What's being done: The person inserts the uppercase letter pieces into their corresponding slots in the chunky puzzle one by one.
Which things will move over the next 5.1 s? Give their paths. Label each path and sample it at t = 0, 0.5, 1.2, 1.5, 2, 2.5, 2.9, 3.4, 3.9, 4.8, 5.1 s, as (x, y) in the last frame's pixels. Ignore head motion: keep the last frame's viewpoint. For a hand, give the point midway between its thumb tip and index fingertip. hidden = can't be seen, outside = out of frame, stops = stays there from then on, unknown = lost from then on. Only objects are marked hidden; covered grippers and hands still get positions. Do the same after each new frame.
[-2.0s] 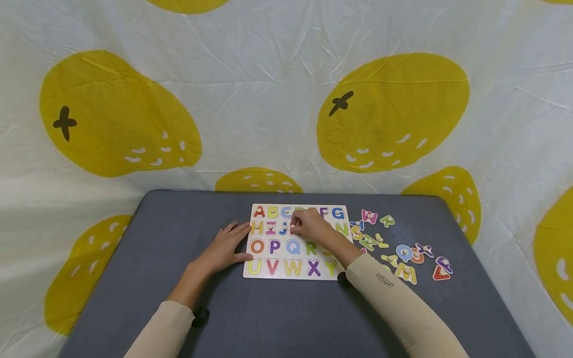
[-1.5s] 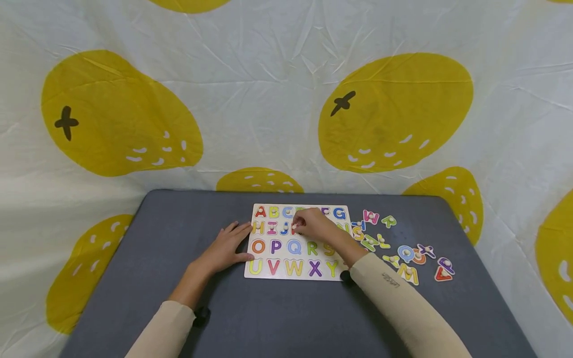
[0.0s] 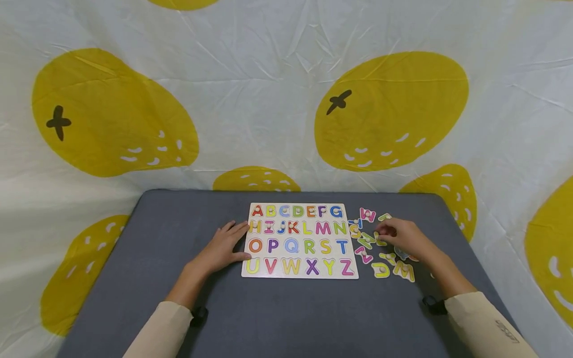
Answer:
yellow-green letter L piece: (380, 240) (379, 239) (354, 232) (335, 233) (311, 229) (306, 227) stops
right hand: (383, 237) (385, 240) (359, 233) (339, 232) (316, 228) (310, 229) (309, 229) (318, 225) (349, 217) (374, 215) (372, 216)

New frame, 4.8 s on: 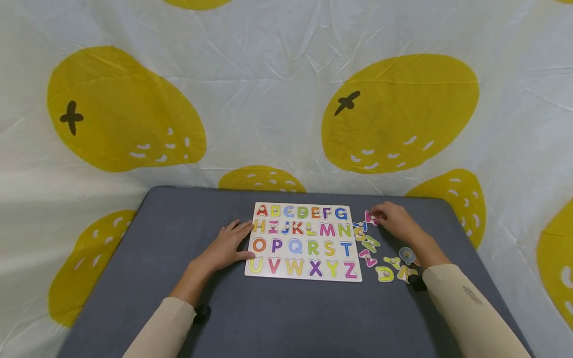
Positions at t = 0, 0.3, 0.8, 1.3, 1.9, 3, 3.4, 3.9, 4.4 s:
pink letter M piece: (371, 217) (370, 217) (367, 218) (350, 227) (330, 230) stops
right hand: (379, 218) (378, 219) (373, 219) (356, 227) (337, 232) (331, 230) (345, 224) (379, 224) (383, 238)

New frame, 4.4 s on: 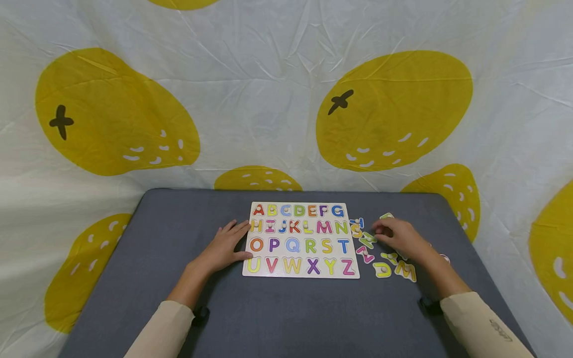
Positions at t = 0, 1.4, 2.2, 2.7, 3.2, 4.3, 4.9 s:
green letter N piece: (367, 240) (343, 229) stops
orange letter O piece: hidden hidden hidden hidden hidden (416, 252) (401, 239)
right hand: (380, 235) (352, 230) (346, 229) (361, 228) (397, 237) (421, 253) (409, 242)

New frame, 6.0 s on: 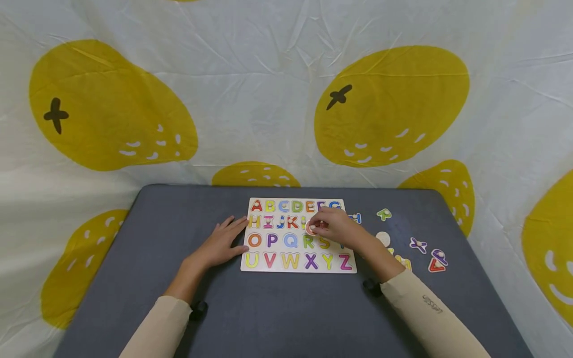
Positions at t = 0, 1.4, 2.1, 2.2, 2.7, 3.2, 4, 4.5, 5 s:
orange letter O piece: (312, 229) (255, 239) stops
purple letter P piece: hidden (439, 256) (439, 256) (439, 256) (439, 256) (439, 256) (440, 255) (439, 255) (421, 243)
right hand: (316, 231) (257, 241) (270, 238) (278, 237) (333, 229) (381, 231) (440, 251) (445, 257) (428, 244)

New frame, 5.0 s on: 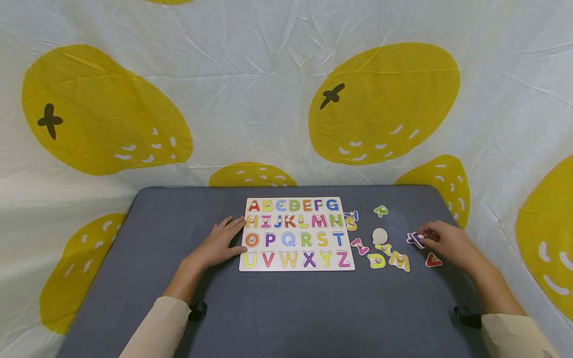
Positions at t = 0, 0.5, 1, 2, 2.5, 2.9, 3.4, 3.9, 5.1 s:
purple letter P piece: (417, 239) (368, 230) (315, 229) (268, 239) stops
right hand: (424, 240) (376, 230) (320, 229) (274, 240) (274, 240) (288, 234) (323, 228) (363, 226) (389, 232)

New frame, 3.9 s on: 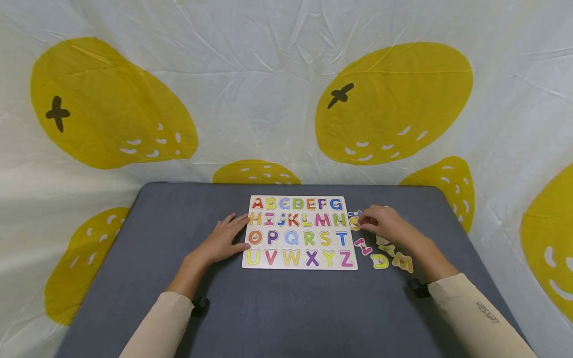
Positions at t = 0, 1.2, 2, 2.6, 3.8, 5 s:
light blue letter Q piece: hidden (379, 231) (377, 234) (367, 229) (294, 237) (291, 237)
right hand: (366, 227) (393, 233) (384, 234) (374, 230) (298, 236) (294, 238)

